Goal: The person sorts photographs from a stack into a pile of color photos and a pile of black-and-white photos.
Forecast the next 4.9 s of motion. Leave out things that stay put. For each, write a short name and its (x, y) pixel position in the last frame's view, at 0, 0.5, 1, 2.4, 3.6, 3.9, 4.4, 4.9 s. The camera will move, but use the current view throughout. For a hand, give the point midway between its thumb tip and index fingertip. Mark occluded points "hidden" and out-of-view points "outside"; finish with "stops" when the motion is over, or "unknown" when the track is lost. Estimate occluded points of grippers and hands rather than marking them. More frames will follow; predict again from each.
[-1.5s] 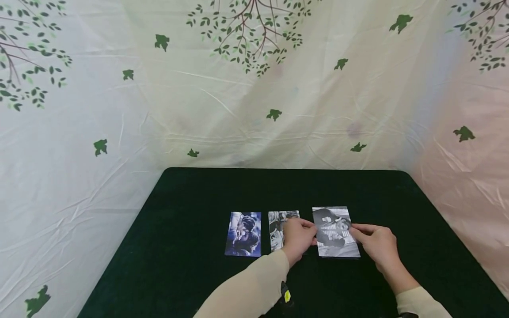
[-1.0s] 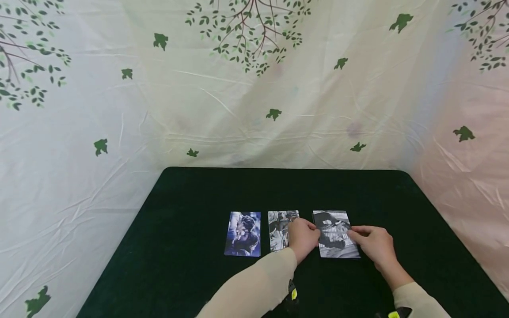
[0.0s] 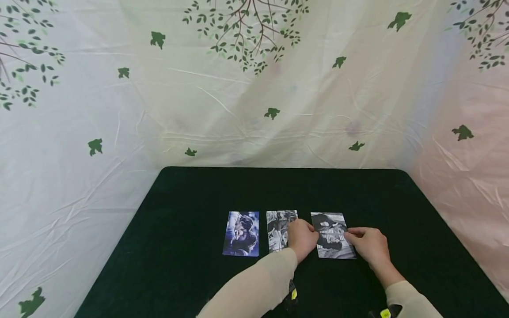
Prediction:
black-and-white portrait photo: (332, 235) (333, 236) (333, 236) (329, 235) (338, 253) stops
left hand: (316, 233) (316, 232) (316, 232) (284, 229) (274, 237) stops
right hand: (348, 233) (348, 233) (348, 234) (347, 227) (296, 239) (296, 236) (295, 234) (295, 231)

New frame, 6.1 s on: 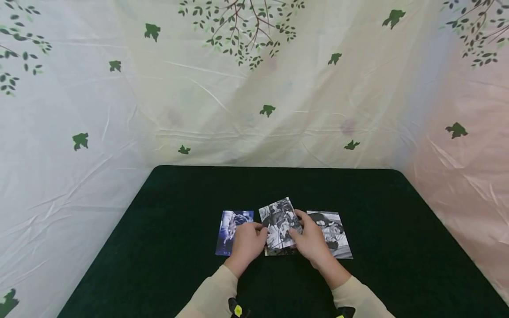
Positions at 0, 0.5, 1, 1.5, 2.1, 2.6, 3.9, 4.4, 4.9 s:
black-and-white group scene photo: (281, 223) (279, 224) (291, 226) (317, 223) (327, 229) (328, 232) stops
left hand: (267, 227) (264, 222) (277, 222) (301, 219) (313, 224) (313, 227) stops
right hand: (293, 219) (296, 218) (310, 217) (334, 216) (344, 221) (343, 225) (342, 228) stops

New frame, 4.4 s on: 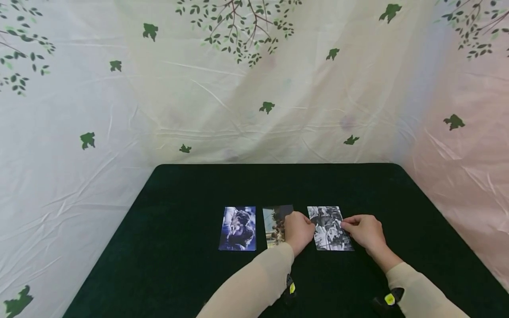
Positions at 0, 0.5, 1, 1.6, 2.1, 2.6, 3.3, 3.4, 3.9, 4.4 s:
left hand: (313, 225) (313, 225) (313, 221) (269, 223) (270, 232) (270, 227) (269, 218) (269, 217) (265, 216) (263, 216)
right hand: (343, 223) (343, 224) (344, 221) (305, 218) (292, 227) (292, 227) (291, 227) (291, 226) (293, 219) (293, 217)

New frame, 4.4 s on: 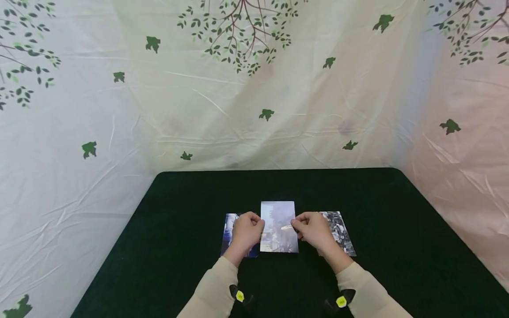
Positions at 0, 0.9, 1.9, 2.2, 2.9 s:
color outdoor scene photo: (278, 227) (250, 228) (239, 234) stops
left hand: (263, 222) (236, 224) (227, 231) stops
right hand: (293, 222) (266, 223) (254, 229) stops

